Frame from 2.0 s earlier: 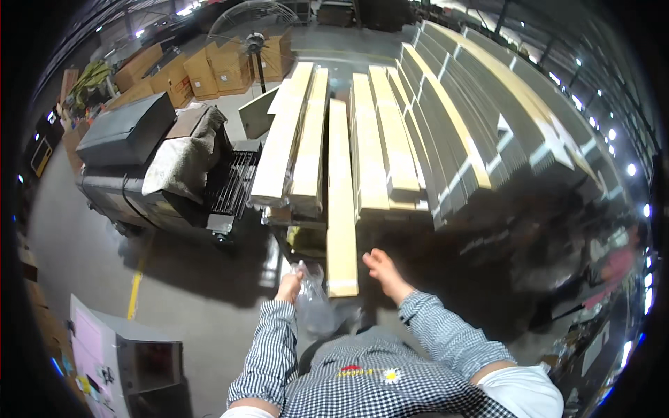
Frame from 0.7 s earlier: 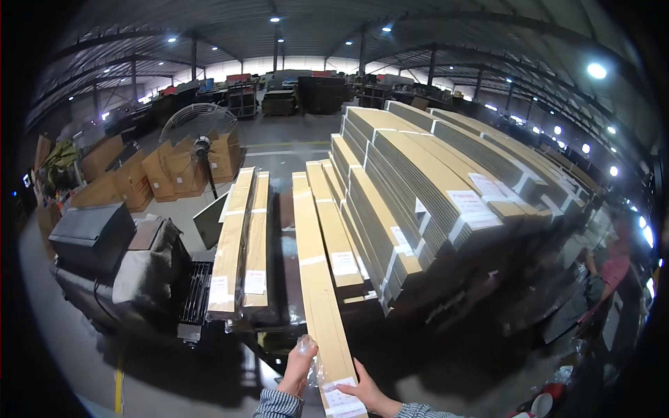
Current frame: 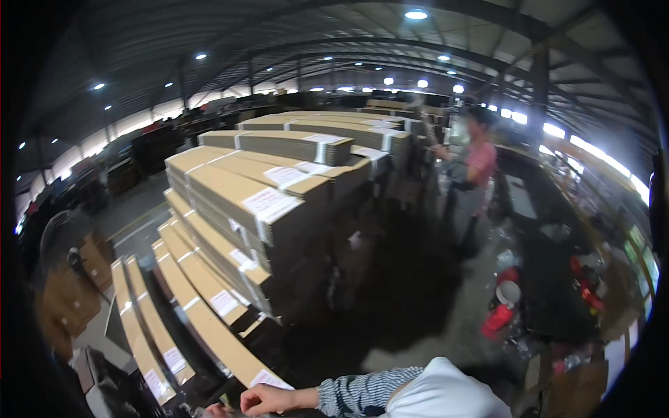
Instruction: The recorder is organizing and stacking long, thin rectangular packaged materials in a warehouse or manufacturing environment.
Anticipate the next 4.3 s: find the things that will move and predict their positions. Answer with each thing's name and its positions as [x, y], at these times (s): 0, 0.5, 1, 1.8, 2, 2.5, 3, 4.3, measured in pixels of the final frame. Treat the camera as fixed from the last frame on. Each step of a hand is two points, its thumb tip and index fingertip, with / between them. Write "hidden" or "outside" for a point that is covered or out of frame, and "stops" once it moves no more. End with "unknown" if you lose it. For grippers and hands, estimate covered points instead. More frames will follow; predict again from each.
long strapped cardboard bundle: [212, 332] [212, 332] [212, 332] [212, 332] [212, 332] [212, 323] [168, 290] outside
left hand: [216, 409]/[225, 407] [218, 417]/[222, 412] outside/[233, 411] outside/[277, 417] [272, 411]/[277, 412] [245, 390]/[248, 389] [251, 391]/[251, 388] unknown
right hand: [249, 413]/[244, 411] [262, 415]/[260, 416] [290, 407]/[287, 409] [306, 396]/[304, 396] [297, 382]/[297, 383] [270, 361]/[272, 362] [273, 372]/[274, 370] outside

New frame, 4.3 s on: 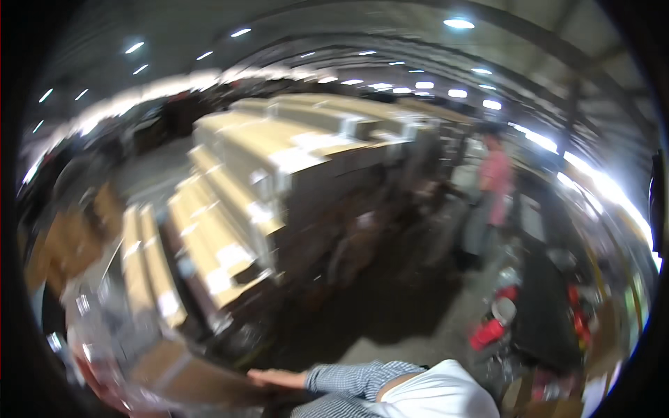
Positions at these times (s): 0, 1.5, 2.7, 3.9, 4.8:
long strapped cardboard bundle: [172, 374] [153, 255] [163, 261] stops
long strapped cardboard bundle: [216, 230] [216, 230] [225, 232] [226, 263] [226, 257]
bunch of clear plastic sleeves: [94, 334] [156, 335] [208, 333] [275, 370] [255, 348]
left hand: [104, 359]/[93, 332] [148, 302]/[157, 307] [203, 311]/[203, 306] [237, 369]/[243, 374] [250, 333]/[251, 328]
right hand: [260, 375]/[265, 384] [185, 264]/[182, 272] [244, 274]/[242, 254] [286, 341]/[291, 346] [281, 315]/[280, 315]

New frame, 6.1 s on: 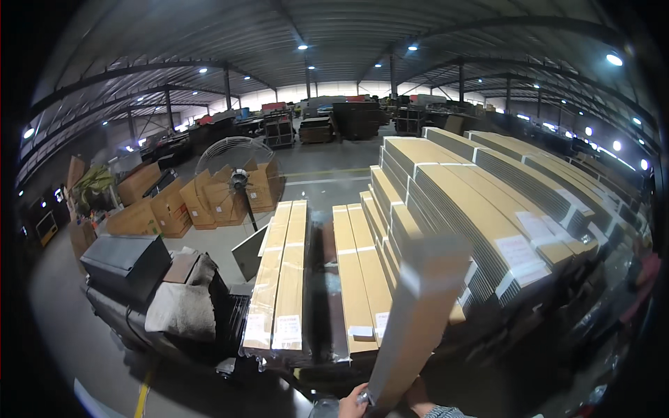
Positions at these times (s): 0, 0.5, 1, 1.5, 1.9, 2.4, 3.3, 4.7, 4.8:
long strapped cardboard bundle: [416, 319] [380, 360] [320, 411] [320, 286] [327, 288] [318, 301] stops
long strapped cardboard bundle: [353, 277] [353, 277] [353, 277] [353, 277] [353, 277] [346, 283] [328, 361] [352, 314] [349, 313]
bunch of clear plastic sleeves: [361, 400] [342, 413] outside [254, 414] [269, 400] [276, 388] outside [357, 415] [356, 415]
left hand: [366, 397]/[367, 385] outside/[341, 412] [225, 409]/[239, 400] [238, 385]/[239, 382] [249, 375]/[249, 373] [249, 366]/[263, 365] outside [354, 401]/[354, 400] [354, 400]/[354, 399]
right hand: [398, 382]/[399, 377] [376, 392]/[377, 389] outside/[329, 415] [318, 288]/[330, 281] [335, 340]/[337, 328] [347, 344]/[354, 325] outside [394, 395]/[391, 398] [394, 394]/[392, 396]

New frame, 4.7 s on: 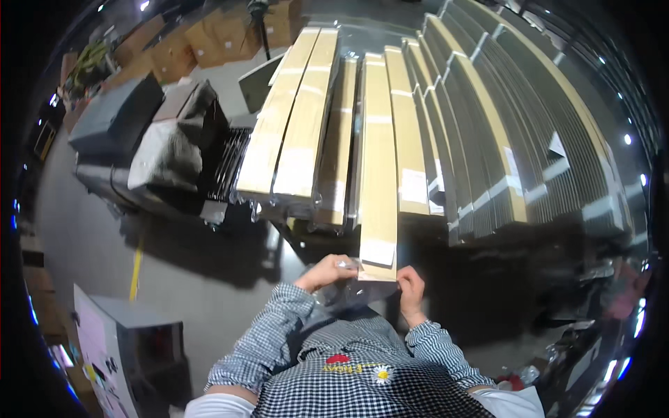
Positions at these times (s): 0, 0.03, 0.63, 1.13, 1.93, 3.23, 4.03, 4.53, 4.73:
long strapped cardboard bundle: [379, 162] [377, 160] [387, 157] [388, 163] [431, 147] hidden [326, 275] [368, 110] [360, 113]
bunch of clear plastic sleeves: [355, 293] [354, 292] [312, 275] [309, 267] [307, 278] [326, 288] [239, 350] [318, 280] [333, 261]
left hand: [356, 275]/[356, 273] [356, 273]/[356, 272] [369, 252]/[369, 246] [372, 242]/[372, 239] [365, 262]/[368, 252] [312, 287]/[311, 263] [181, 314]/[221, 308] [323, 280]/[331, 277] [330, 258]/[332, 262]
right hand: [399, 277]/[397, 280] [401, 275]/[398, 277] [415, 253]/[414, 249] [411, 254]/[409, 245] [374, 254]/[373, 249] [362, 268]/[365, 265] [319, 312]/[315, 285] [376, 115]/[380, 117] [363, 106]/[359, 107]

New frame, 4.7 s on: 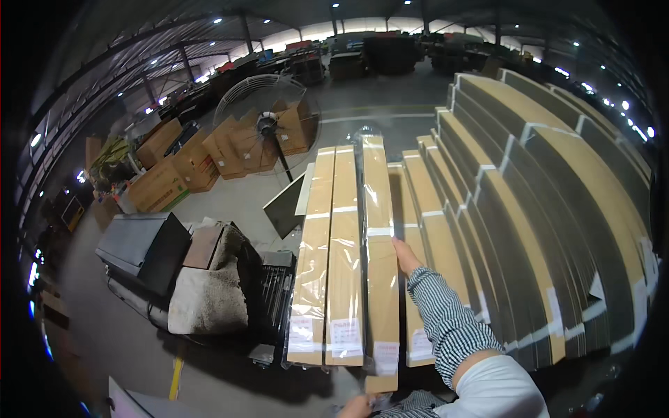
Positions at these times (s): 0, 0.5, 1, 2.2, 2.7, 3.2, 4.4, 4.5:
long strapped cardboard bundle: [380, 256] [370, 277] stops
long strapped cardboard bundle: [412, 251] [403, 260] [413, 307] [424, 367] stops
bunch of clear plastic sleeves: [378, 403] [350, 393] outside outside outside outside outside outside
left hand: [375, 403]/[377, 403] [352, 395]/[355, 385] outside outside outside outside outside outside
right hand: [381, 244]/[378, 244] [397, 340]/[409, 319] [408, 389]/[419, 368] outside outside outside/[454, 417] outside outside

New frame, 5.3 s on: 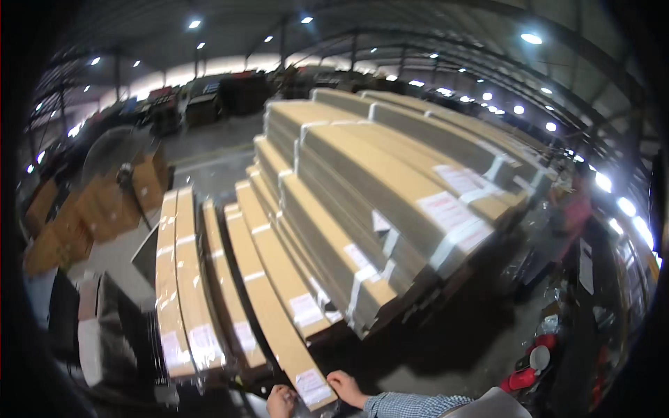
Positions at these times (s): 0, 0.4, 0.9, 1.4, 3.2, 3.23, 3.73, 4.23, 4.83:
long strapped cardboard bundle: [268, 311] [280, 290] [271, 290] [273, 266] [230, 270] [231, 269] [236, 274] stops
long strapped cardboard bundle: hidden hidden hidden [248, 256] [248, 256] [248, 256] [264, 274] [323, 312] [332, 348]
bunch of clear plastic sleeves: [298, 405] hidden hidden hidden [274, 390] [272, 388] [264, 406] outside outside
left hand: [300, 389]/[301, 386] [292, 372]/[297, 373] [286, 363]/[292, 361] [299, 397]/[297, 387] [274, 388]/[267, 371] [271, 387]/[262, 369] [274, 404]/[268, 393] [276, 409]/[278, 399] [268, 399]/[281, 377]
right hand: [338, 377]/[336, 375] [333, 361]/[331, 362] [322, 359]/[319, 362] [328, 371]/[327, 371] [256, 267]/[250, 271] [254, 273]/[249, 277] [285, 338]/[294, 310] [350, 377]/[348, 347] outside/[307, 410]

